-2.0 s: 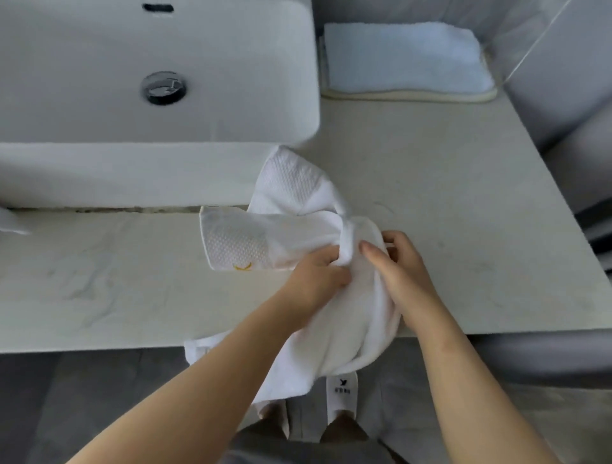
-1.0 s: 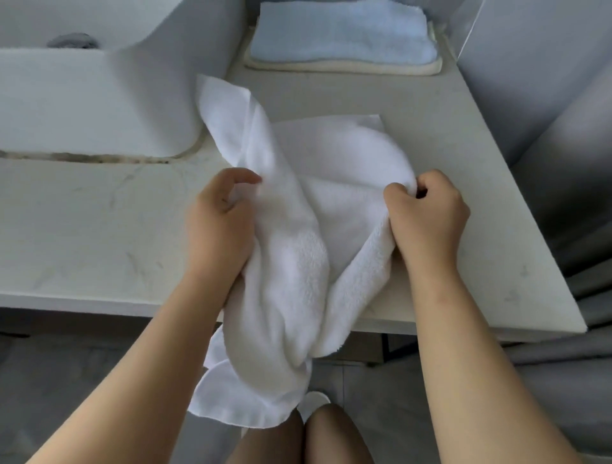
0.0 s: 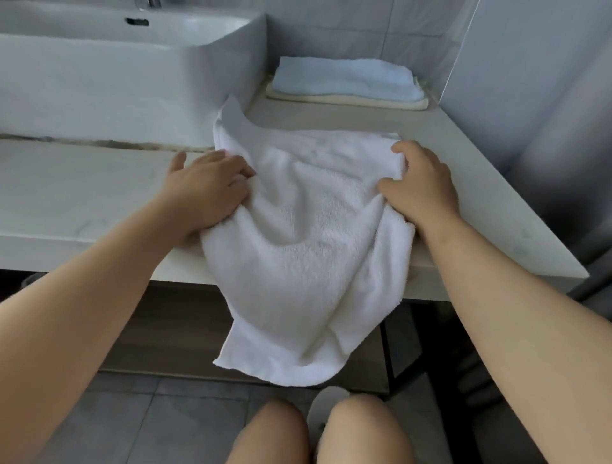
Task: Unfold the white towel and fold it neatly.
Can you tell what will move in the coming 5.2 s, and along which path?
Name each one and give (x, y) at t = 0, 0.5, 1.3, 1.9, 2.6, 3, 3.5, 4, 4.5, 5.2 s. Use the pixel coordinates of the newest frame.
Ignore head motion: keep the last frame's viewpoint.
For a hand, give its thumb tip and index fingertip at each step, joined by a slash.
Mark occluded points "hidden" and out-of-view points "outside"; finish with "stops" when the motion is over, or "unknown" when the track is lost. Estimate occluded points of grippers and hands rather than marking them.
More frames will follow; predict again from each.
white towel: (306, 239) (315, 237) (343, 226) (332, 216) (340, 213) (340, 219) (323, 219) (316, 228) (319, 234) (324, 229)
left hand: (238, 173)/(254, 171) (280, 155)/(287, 139) (290, 126)/(304, 126) (294, 135)/(296, 129) (304, 134)/(307, 122) (295, 135)/(301, 124) (313, 148)/(302, 125) (299, 146)/(309, 126) (314, 194)/(309, 165) (250, 181)/(233, 191)
right hand: (387, 180)/(390, 151) (401, 171)/(389, 181) (415, 142)/(400, 141) (346, 142)/(342, 135) (386, 114)/(386, 106) (427, 129)/(428, 120) (354, 150)/(362, 134) (348, 176)/(362, 153) (406, 188)/(427, 199) (425, 191)/(431, 185)

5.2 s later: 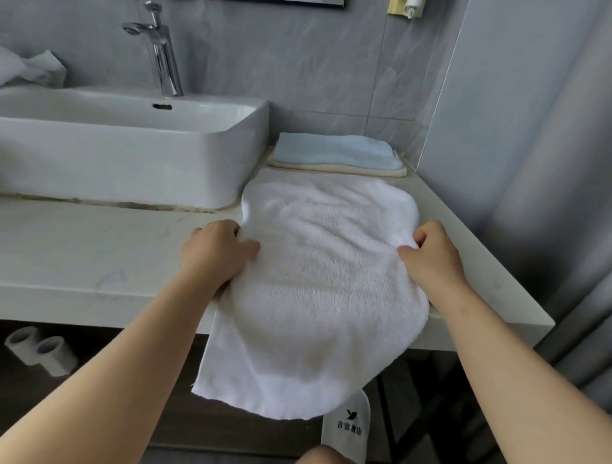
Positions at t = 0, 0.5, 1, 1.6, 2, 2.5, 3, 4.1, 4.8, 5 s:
white towel: (320, 282) (322, 283) (332, 286) (332, 289) (335, 292) (347, 289) (357, 296) (333, 284) (337, 284) (347, 279)
left hand: (255, 239)/(238, 248) (249, 229)/(241, 233) (247, 231)/(243, 237) (241, 233)/(242, 237) (289, 213)/(271, 174) (364, 275)/(351, 245) (364, 275)/(354, 245) (322, 243)/(327, 235) (324, 273)/(316, 278) (327, 240)/(319, 245)
right hand: (407, 248)/(412, 243) (409, 226)/(421, 230) (406, 215)/(419, 223) (431, 261)/(412, 251) (411, 241)/(408, 234) (443, 268)/(423, 266) (470, 284)/(479, 294) (373, 259)/(364, 245) (362, 293)/(377, 295) (365, 248)/(376, 257)

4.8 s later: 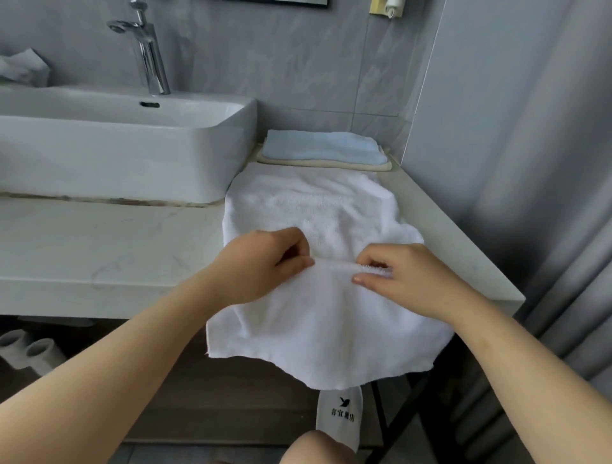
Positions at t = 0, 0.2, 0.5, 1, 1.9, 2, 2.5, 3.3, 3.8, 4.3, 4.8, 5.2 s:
white towel: (325, 268) (334, 264) (334, 250) (335, 252) (328, 225) (326, 225) (326, 238) (331, 254) (330, 277) stops
left hand: (312, 258)/(305, 263) (315, 227)/(307, 232) (310, 231)/(319, 222) (310, 299)/(316, 269) (301, 247)/(296, 209) (299, 257)/(301, 202) (252, 201)/(238, 220) (241, 170)/(245, 174) (270, 201)/(260, 203) (263, 178)/(259, 180) (266, 187)/(260, 189) (265, 187)/(260, 191)
right hand: (348, 276)/(363, 277) (351, 234)/(361, 243) (358, 235)/(366, 233) (382, 226)/(380, 223) (383, 253)/(387, 264) (401, 228)/(399, 248) (404, 223)/(399, 236) (410, 180)/(403, 185) (393, 210)/(394, 214) (391, 194)/(394, 201) (402, 206)/(400, 208) (389, 205)/(390, 204)

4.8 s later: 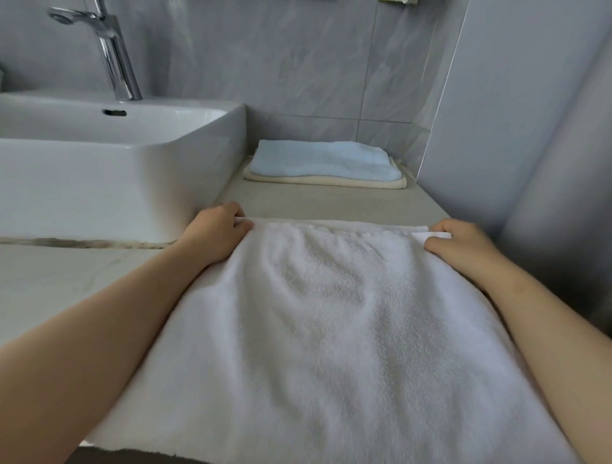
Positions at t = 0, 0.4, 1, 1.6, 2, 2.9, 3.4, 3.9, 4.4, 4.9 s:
white towel: (335, 340) (337, 342) (336, 374) (324, 393) (324, 390) (302, 427) (305, 420) outside outside (305, 439)
left hand: (249, 217)/(242, 219) (247, 218)/(241, 222) (221, 252)/(215, 258) (174, 288)/(174, 293) (170, 278)/(170, 284) (143, 309)/(139, 314) (144, 303)/(142, 312) (45, 396)/(38, 395) (53, 392)/(37, 397) (69, 283)/(79, 266)
right hand: (428, 241)/(424, 244) (410, 240)/(411, 239) (431, 272)/(439, 274) (440, 269)/(437, 257) (400, 278)/(409, 282) (417, 317)/(430, 322) (403, 304)/(414, 312) outside/(533, 454) (508, 361)/(552, 377) (495, 295)/(527, 323)

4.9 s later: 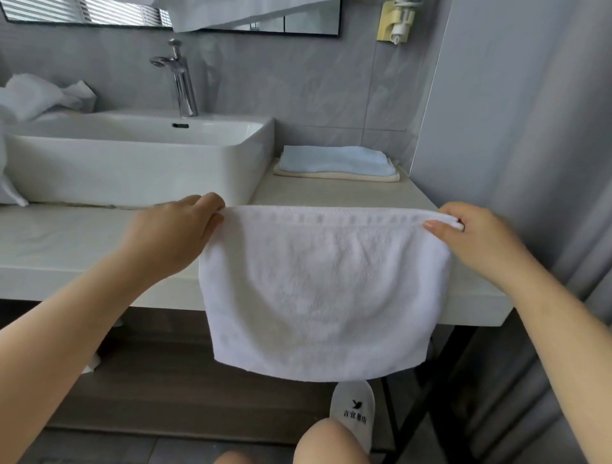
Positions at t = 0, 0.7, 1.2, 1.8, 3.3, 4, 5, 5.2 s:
white towel: (325, 287) (335, 278) (343, 261) (342, 248) (343, 251) (340, 251) (346, 231) (346, 231)
left hand: (218, 205)/(213, 203) (235, 202)/(244, 197) (299, 208)/(280, 181) (296, 196)/(300, 183) (316, 182)/(312, 176) (305, 197)/(303, 185) (331, 230)/(324, 203) (319, 233)/(305, 215)
right hand: (424, 220)/(441, 234) (431, 202)/(430, 197) (399, 202)/(398, 200) (362, 199)/(364, 186) (362, 185)/(372, 194) (353, 203)/(364, 193) (344, 238)/(348, 218) (363, 235)/(377, 219)

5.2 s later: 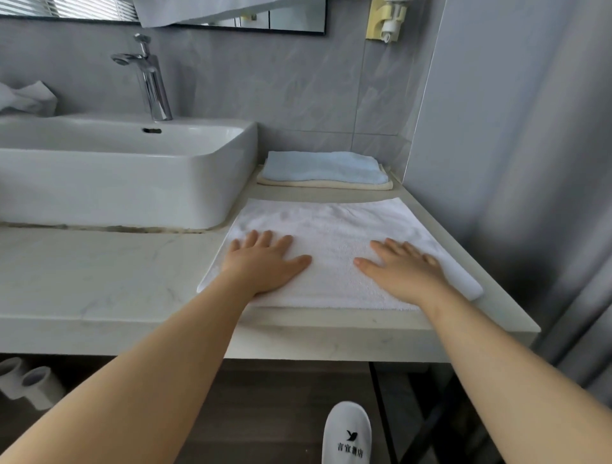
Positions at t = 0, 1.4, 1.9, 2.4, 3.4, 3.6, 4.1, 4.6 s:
white towel: (335, 252) (327, 265) (327, 273) (330, 279) (325, 269) (323, 271) (321, 268) (319, 266)
left hand: (306, 255)/(290, 233) (216, 297)/(230, 287) (202, 275)/(219, 276) (210, 283)/(233, 272) (222, 250)/(211, 254) (231, 225)/(209, 237) (223, 221)/(221, 221) (227, 227)/(226, 231)
right hand: (357, 257)/(372, 236) (455, 304)/(442, 294) (440, 293)/(448, 297) (440, 312)/(439, 308) (432, 262)/(447, 271) (409, 246)/(435, 254) (413, 227)/(423, 235) (408, 240)/(418, 247)

